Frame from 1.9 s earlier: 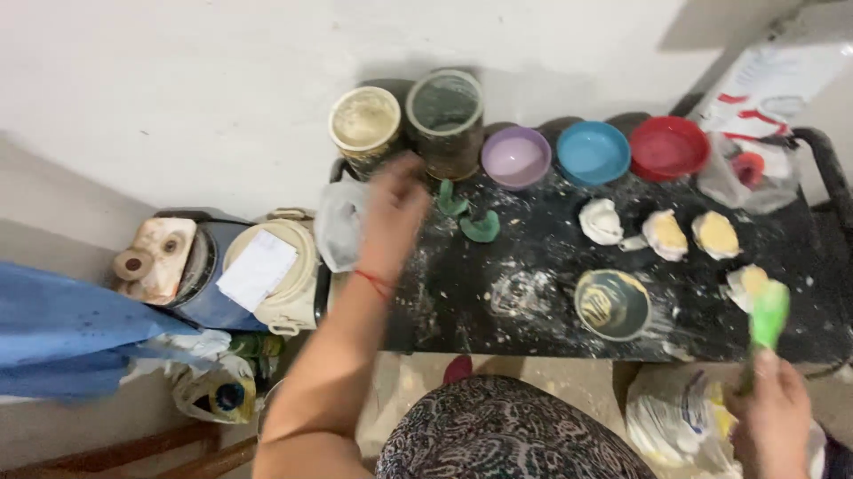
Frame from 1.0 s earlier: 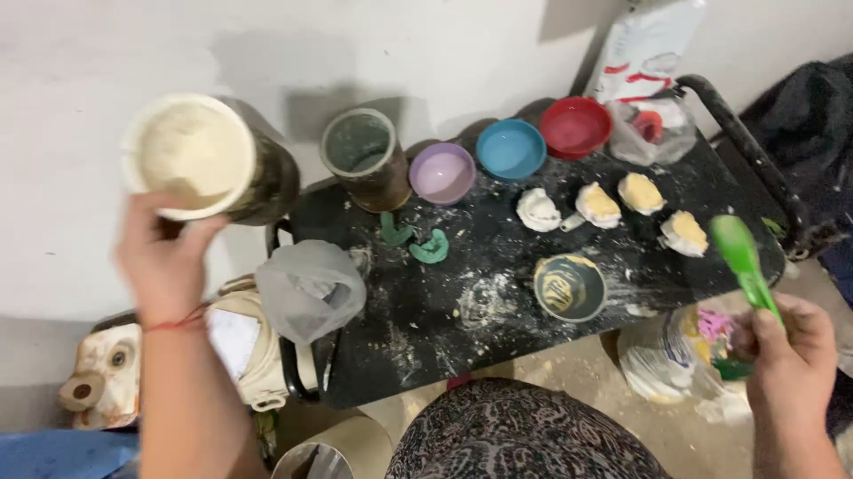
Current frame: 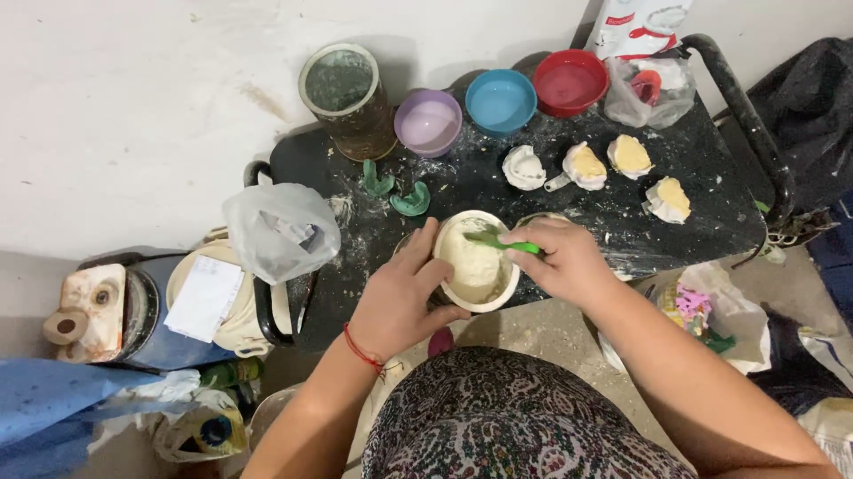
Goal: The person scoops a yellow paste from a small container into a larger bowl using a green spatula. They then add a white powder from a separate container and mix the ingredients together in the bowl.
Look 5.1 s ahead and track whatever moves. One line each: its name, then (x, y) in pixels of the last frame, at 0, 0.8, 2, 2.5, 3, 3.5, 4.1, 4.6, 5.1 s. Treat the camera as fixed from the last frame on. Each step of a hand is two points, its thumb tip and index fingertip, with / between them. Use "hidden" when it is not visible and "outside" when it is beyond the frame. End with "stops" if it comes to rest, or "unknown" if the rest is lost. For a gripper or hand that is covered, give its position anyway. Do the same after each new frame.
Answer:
tall jar of cream powder: (469, 262) (479, 254) (483, 256) (483, 254) (478, 247) (478, 249) (476, 252) (486, 256) (485, 255)
green spatula: (496, 242) (535, 250) (515, 258) (535, 255) (593, 231) (565, 262) (603, 230) (522, 257) (547, 247)
left hand: (473, 313)/(448, 276) (494, 305)/(473, 269) (500, 309)/(479, 273) (498, 305)/(478, 271) (488, 295)/(465, 261) (487, 295)/(466, 264) (483, 303)/(462, 273) (500, 304)/(479, 273) (499, 305)/(478, 272)
right hand: (508, 248)/(502, 244) (566, 232)/(560, 230) (521, 255)/(514, 248) (557, 238)/(553, 236) (611, 227)/(609, 220) (575, 270)/(571, 260) (618, 240)/(615, 225) (527, 251)/(524, 240) (577, 236)/(570, 229)

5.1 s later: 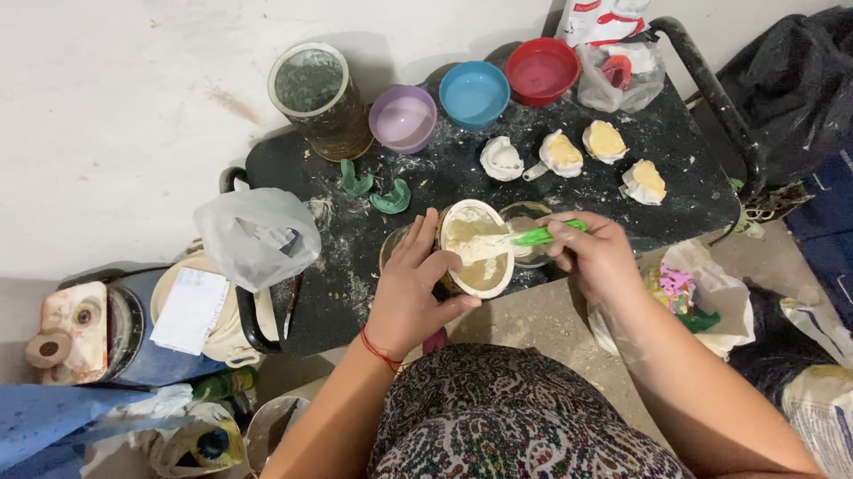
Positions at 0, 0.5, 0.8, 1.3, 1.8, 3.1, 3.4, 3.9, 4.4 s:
tall jar of cream powder: (462, 250) (454, 241) (456, 242) (454, 244) (455, 244) (131, 59) (205, 119) (230, 129) (237, 126)
green spatula: (524, 238) (597, 217) (559, 241) (549, 247) (554, 235) (518, 248) (514, 255) stops
left hand: (480, 298)/(458, 267) (463, 289)/(441, 264) (469, 286)/(444, 256) (469, 290)/(444, 260) (468, 287)/(445, 259) (148, 113)/(88, 95) (207, 151)/(179, 141) (236, 150)/(210, 142) (306, 276)/(287, 257)
right hand: (553, 225)/(547, 218) (631, 209)/(625, 205) (571, 249)/(564, 239) (560, 256)/(559, 243) (567, 237)/(562, 232) (524, 242)/(518, 234) (532, 198)/(523, 207) (481, 134)/(492, 112) (487, 128)/(495, 117)

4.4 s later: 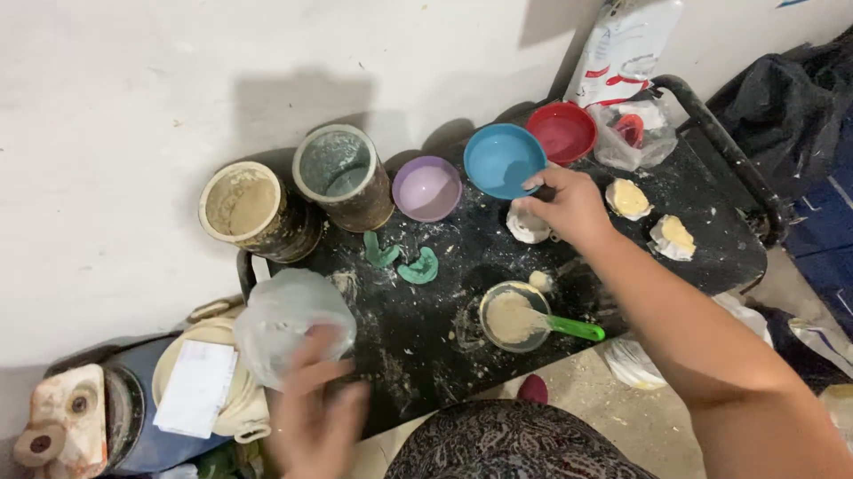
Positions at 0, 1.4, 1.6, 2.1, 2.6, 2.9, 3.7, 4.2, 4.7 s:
green spatula: (556, 323) (556, 323) (556, 323) (556, 323) (556, 323) (556, 323) (556, 323) (562, 305) (538, 319)
blue plastic bowl: (505, 161) (572, 281) (571, 281) (572, 284) (571, 284) (566, 254) (497, 160) stops
left hand: (365, 390)/(344, 372) (492, 350)/(478, 317) (491, 351)/(476, 317) (494, 352)/(478, 317) (497, 354)/(479, 319) (496, 356)/(480, 321) (469, 364)/(464, 344) (533, 353)/(489, 278) (536, 349)/(494, 279)
right hand: (519, 199)/(526, 188) (607, 315)/(616, 299) (607, 311)/(614, 299) (601, 319)/(614, 301) (600, 317)/(614, 301) (595, 289)/(608, 276) (523, 200)/(523, 167) (555, 319)/(554, 302) (531, 338)/(531, 330)

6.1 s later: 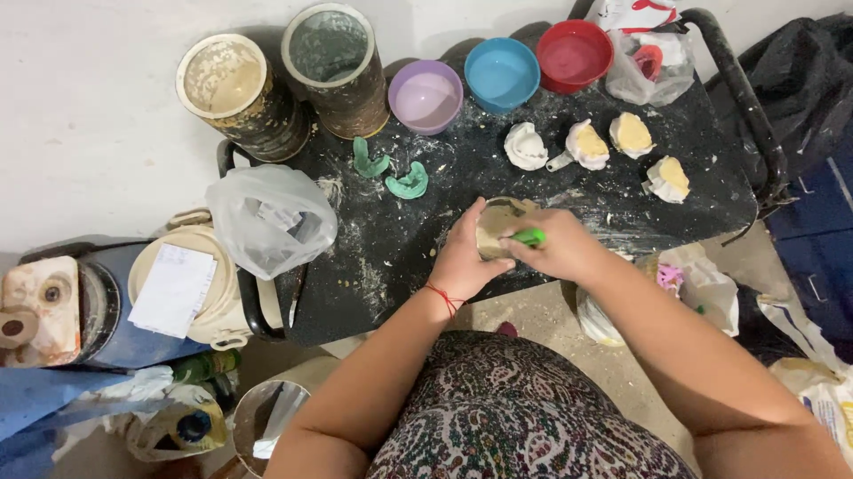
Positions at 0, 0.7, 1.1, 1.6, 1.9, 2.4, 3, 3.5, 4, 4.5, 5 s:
green spatula: (521, 238) (541, 233) (523, 248) (547, 211) (532, 213) (520, 205) (527, 218) (529, 217) (541, 188) (546, 207) (532, 211)
gray mixing bowl: (507, 229) (502, 231) (508, 227) (507, 228) (501, 224) (522, 241) (518, 208) stops
left hand: (512, 264)/(482, 202) (493, 262)/(479, 199) (515, 267)/(493, 204) (509, 269)/(477, 200) (474, 212)/(490, 185) (516, 196)/(525, 203) (491, 175)/(505, 161) (489, 171)/(506, 157) (488, 181)/(508, 171) (486, 172)/(503, 161) (495, 177)/(506, 170)
right hand: (505, 245)/(508, 241) (541, 235)/(546, 223) (516, 255)/(510, 247) (558, 200)/(556, 198) (549, 213)/(541, 201) (554, 192)/(567, 196) (544, 224)/(563, 227) (549, 210)/(566, 226) (565, 176)/(573, 200) (579, 220)/(583, 234) (559, 211)/(559, 232)

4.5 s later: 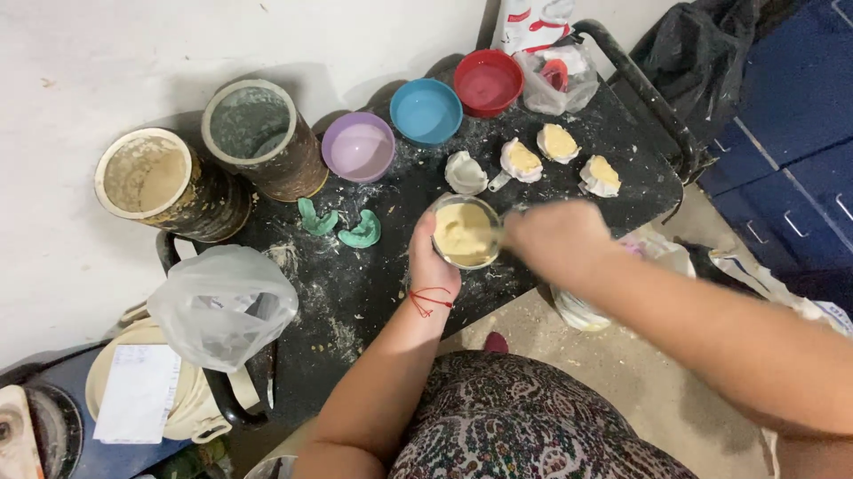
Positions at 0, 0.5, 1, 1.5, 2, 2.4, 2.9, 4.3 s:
green spatula: (494, 233) (483, 238) (503, 243) (509, 245) (525, 234) (489, 226) (498, 225) (493, 235)
gray mixing bowl: (465, 233) (469, 231) (479, 243) (472, 240) (466, 241) (484, 257) (478, 243) (475, 253)
left hand: (432, 211)/(446, 196) (441, 213)/(451, 202) (446, 216)/(462, 210) (443, 213)/(454, 210) (434, 210)/(449, 204) (473, 243)/(473, 217) (455, 231)/(449, 224) (446, 231)/(460, 213)
right hand: (527, 239)/(535, 250) (508, 233)/(513, 252) (532, 242)/(525, 249) (540, 256)/(538, 246) (557, 250)/(555, 246) (540, 215)/(521, 205) (550, 235)/(553, 235) (527, 230)/(529, 246)

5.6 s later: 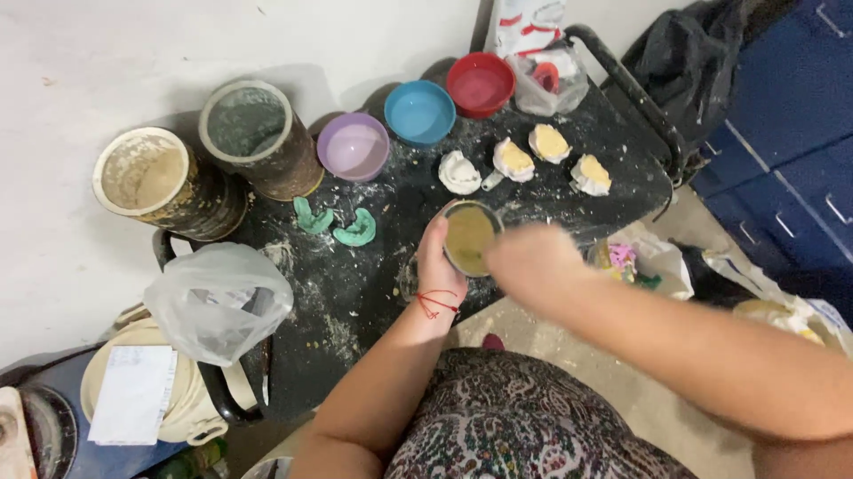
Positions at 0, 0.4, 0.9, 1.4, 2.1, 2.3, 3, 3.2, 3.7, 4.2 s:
green spatula: (481, 257) (492, 221) (484, 231) (479, 257) (524, 245) (535, 243) (538, 250) (555, 242) (582, 237) (588, 252)
gray mixing bowl: (471, 238) (479, 240) (476, 237) (470, 234) (473, 240) (471, 241) (473, 247) (490, 247) (501, 250) (501, 250)
left hand: (444, 218)/(455, 203) (452, 216)/(464, 202) (451, 215)/(460, 202) (443, 213)/(449, 201) (436, 209)/(451, 206) (436, 214)/(451, 210) (436, 225)/(452, 210) (463, 245)/(465, 222) (463, 201)/(432, 155) (473, 206)/(454, 146)
right hand: (519, 233)/(523, 245) (525, 215)/(529, 225) (519, 227)/(518, 240) (511, 256)/(513, 269) (561, 252)/(547, 251) (571, 256)/(565, 249) (547, 254)/(524, 276) (564, 248)/(543, 261) (591, 247)/(563, 253) (602, 271)/(589, 289)

